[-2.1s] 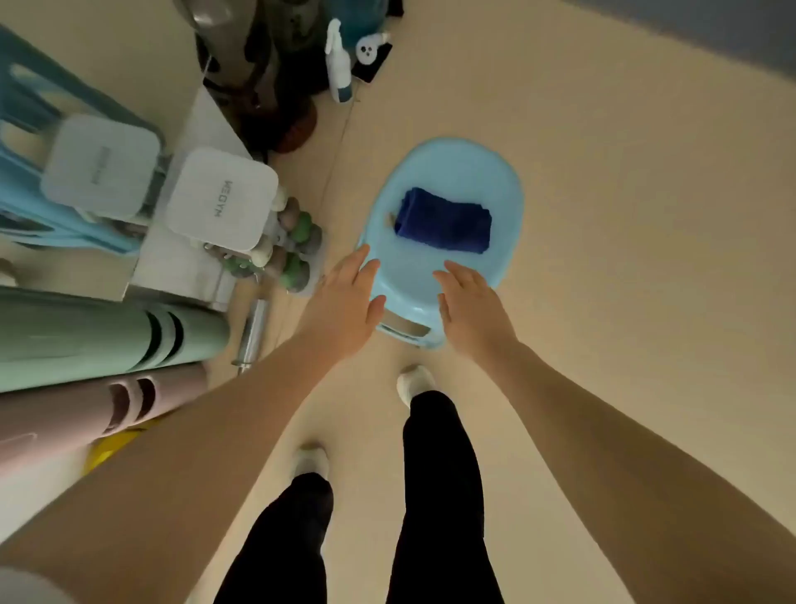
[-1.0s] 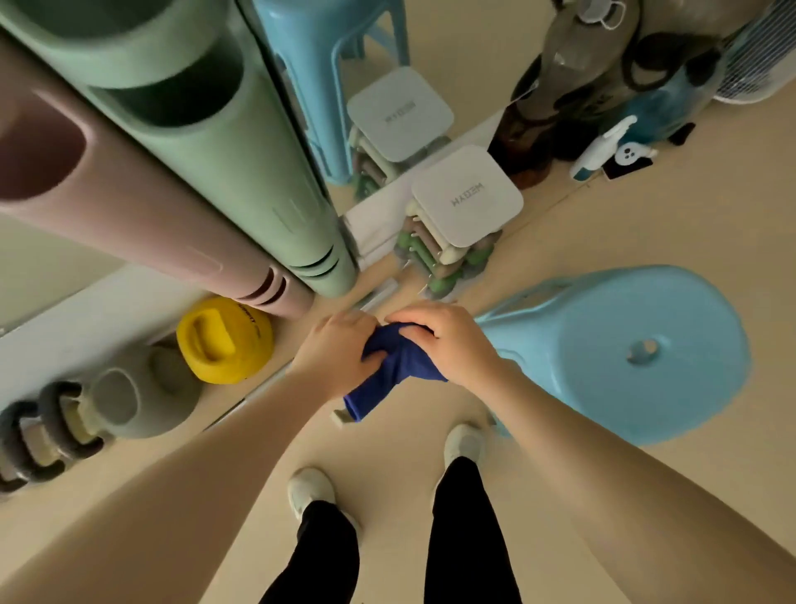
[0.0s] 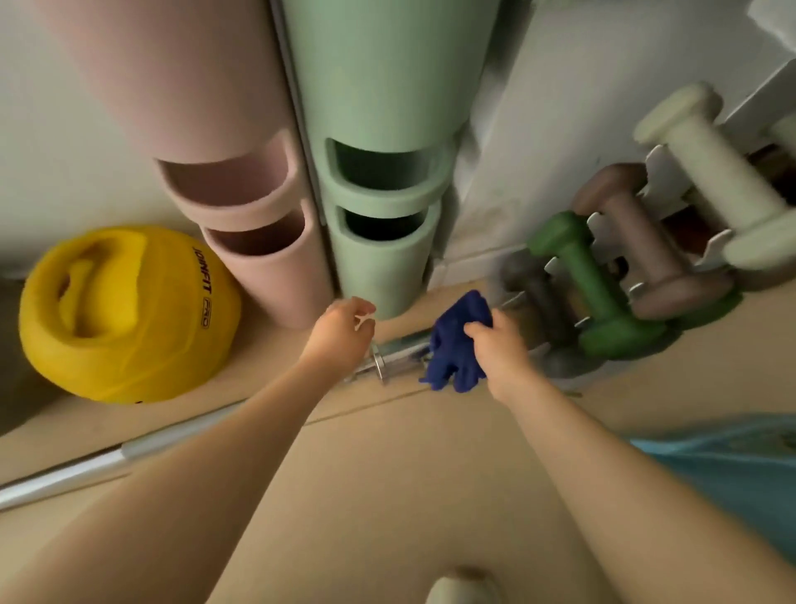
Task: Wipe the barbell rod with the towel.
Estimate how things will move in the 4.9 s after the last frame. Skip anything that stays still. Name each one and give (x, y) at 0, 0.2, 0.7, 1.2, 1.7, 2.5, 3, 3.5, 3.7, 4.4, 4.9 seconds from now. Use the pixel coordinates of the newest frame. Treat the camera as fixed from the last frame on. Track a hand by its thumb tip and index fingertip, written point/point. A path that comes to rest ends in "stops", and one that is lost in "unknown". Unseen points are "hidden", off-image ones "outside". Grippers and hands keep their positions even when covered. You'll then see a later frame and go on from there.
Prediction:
dark blue towel: (458, 342) (468, 287) (463, 327) (435, 331) (438, 332) (460, 362) (469, 367) (475, 363) (450, 370) (467, 356) (421, 374)
silver barbell rod: (56, 479) (56, 479) (56, 479) (74, 450) (77, 449) (74, 500) (71, 514) (71, 506) (69, 505) (74, 474) (74, 475)
left hand: (364, 318)/(367, 305) (365, 338)/(365, 323) (387, 364)/(376, 326) (384, 354)/(370, 321) (383, 359)/(372, 326) (404, 411)/(388, 358) (409, 422)/(390, 365) (407, 417)/(383, 365) (402, 413)/(373, 359) (383, 361)/(375, 341) (380, 358)/(372, 340)
right hand: (476, 319)/(471, 307) (453, 298)/(451, 276) (413, 337)/(418, 321) (383, 343)/(384, 330) (416, 336)/(416, 322) (435, 349)/(445, 361) (426, 352)/(440, 372) (421, 370)/(431, 373) (425, 380)/(427, 366) (476, 348)/(471, 353) (442, 363)/(422, 365)

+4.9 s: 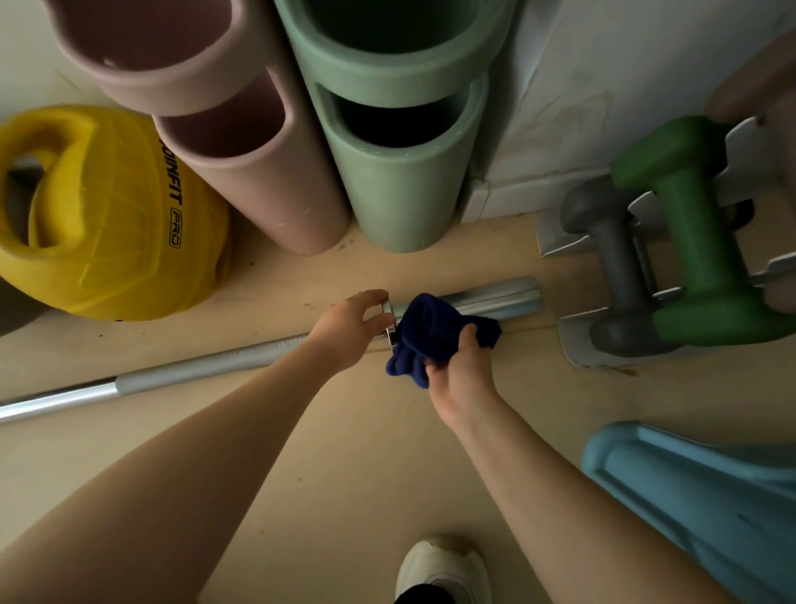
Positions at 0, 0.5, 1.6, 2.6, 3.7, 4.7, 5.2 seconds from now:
dark blue towel: (435, 336) (384, 325) (374, 338) (406, 308) (366, 327) (283, 338) (205, 371)
silver barbell rod: (50, 401) (42, 401) (32, 402) (33, 385) (22, 387) (59, 391) (54, 399)
left hand: (391, 308)/(386, 285) (342, 328)/(347, 306) (315, 339)/(327, 320) (315, 330)/(327, 302) (218, 332)/(226, 302) (155, 378)/(165, 342) (117, 382)/(126, 365)
right hand: (465, 324)/(442, 321) (371, 330)/(377, 319) (379, 336)/(377, 332) (403, 333)/(419, 305) (327, 316)/(338, 302) (269, 353)/(263, 323) (193, 390)/(191, 351)

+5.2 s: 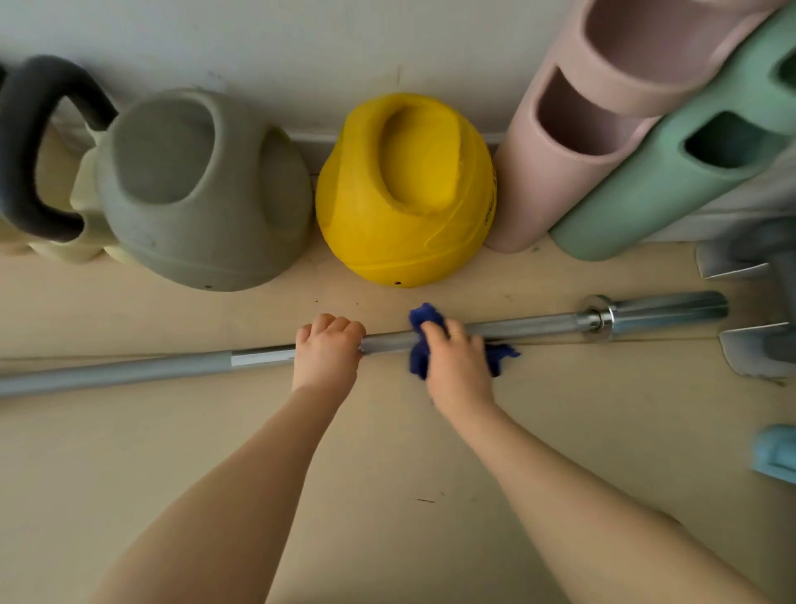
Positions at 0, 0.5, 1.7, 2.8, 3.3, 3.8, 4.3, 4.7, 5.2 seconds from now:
dark blue towel: (445, 342) (422, 345) (480, 321) (537, 326) (562, 339) (547, 328) (535, 318) (547, 327) (518, 337)
silver barbell rod: (298, 354) (297, 356) (296, 339) (301, 340) (299, 338) (297, 333) (294, 330) (292, 331) (293, 338)
left hand: (359, 345)/(360, 331) (361, 349)/(362, 336) (344, 335)/(355, 310) (375, 362)/(393, 335) (384, 349)/(396, 324) (389, 335)/(397, 312) (386, 335)/(396, 312) (387, 338)/(396, 313) (390, 342)/(397, 317)
right hand: (435, 358)/(428, 324) (399, 354)/(396, 321) (477, 340)/(472, 300) (510, 344)/(502, 297) (570, 347)/(584, 323) unknown

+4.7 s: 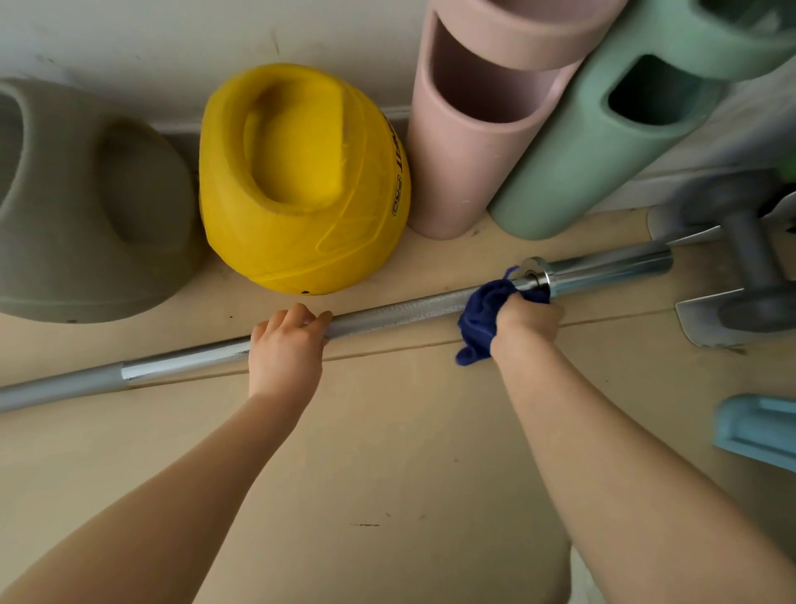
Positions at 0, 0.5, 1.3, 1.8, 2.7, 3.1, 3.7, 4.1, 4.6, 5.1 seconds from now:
dark blue towel: (490, 318) (457, 333) (406, 311) (356, 320) (344, 362) (375, 346) (351, 343) (346, 378) (315, 395) (456, 344)
silver barbell rod: (193, 359) (195, 366) (199, 369) (200, 376) (213, 415) (209, 409) (207, 382) (212, 419) (213, 446) (207, 430)
left hand: (313, 350)/(319, 322) (316, 354)/(320, 326) (313, 375)/(323, 345) (275, 338)/(274, 308) (285, 455)/(267, 413) (289, 446)/(270, 415) (281, 363)/(272, 351) (291, 400)/(276, 364) (295, 425)/(277, 379) (287, 403)/(284, 362)
right hand: (502, 294)/(521, 292) (490, 309)/(503, 297) (401, 334)/(380, 314) (376, 327)/(354, 302) (353, 361)/(345, 356) (387, 373)/(375, 363) (348, 378)/(326, 361) (312, 384)/(309, 379) (335, 393)/(323, 386) (466, 369)/(454, 352)

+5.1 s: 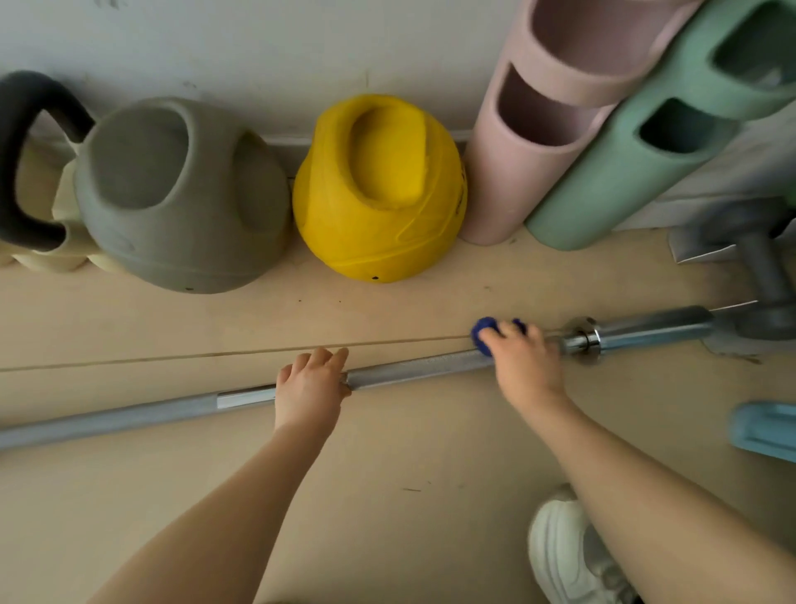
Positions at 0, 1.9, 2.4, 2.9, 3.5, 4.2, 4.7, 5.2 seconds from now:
dark blue towel: (495, 335) hidden hidden (384, 366) (395, 341) (452, 348) (449, 340) (509, 352)
silver barbell rod: (280, 392) (280, 364) (281, 360) (282, 356) (280, 361) (281, 369) (283, 371) (284, 382)
left hand: (347, 376)/(345, 341) (395, 349)/(411, 314) unknown

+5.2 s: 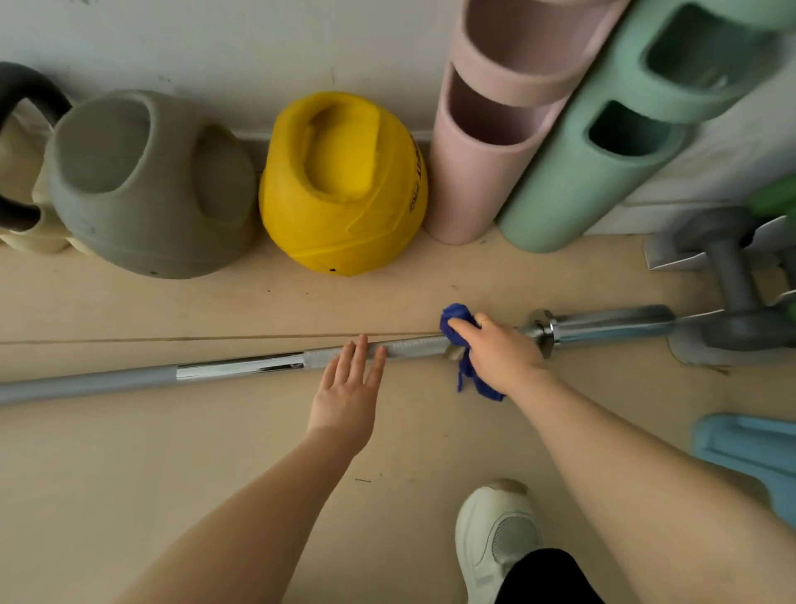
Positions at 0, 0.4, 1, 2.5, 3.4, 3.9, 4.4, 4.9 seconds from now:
dark blue towel: (468, 349) (487, 345) (441, 327) (340, 334) (294, 354) (269, 364) (266, 350) (206, 346)
silver barbell rod: (240, 366) (243, 357) (244, 350) (243, 347) (242, 356) (245, 369) (249, 348) (248, 342)
left hand: (357, 390)/(380, 336) (361, 382)/(379, 323) (357, 369)/(366, 314) (156, 363)/(150, 315) (161, 362)/(174, 350) (158, 400)/(159, 384) (155, 354)/(172, 332) (166, 381)/(166, 362)
right hand: (473, 344)/(457, 320) (490, 340)/(471, 315) (428, 333)/(415, 311) (346, 340)/(338, 313) (295, 355)/(297, 335) (255, 371)/(258, 352) (257, 379)/(256, 338) (202, 385)/(190, 341)

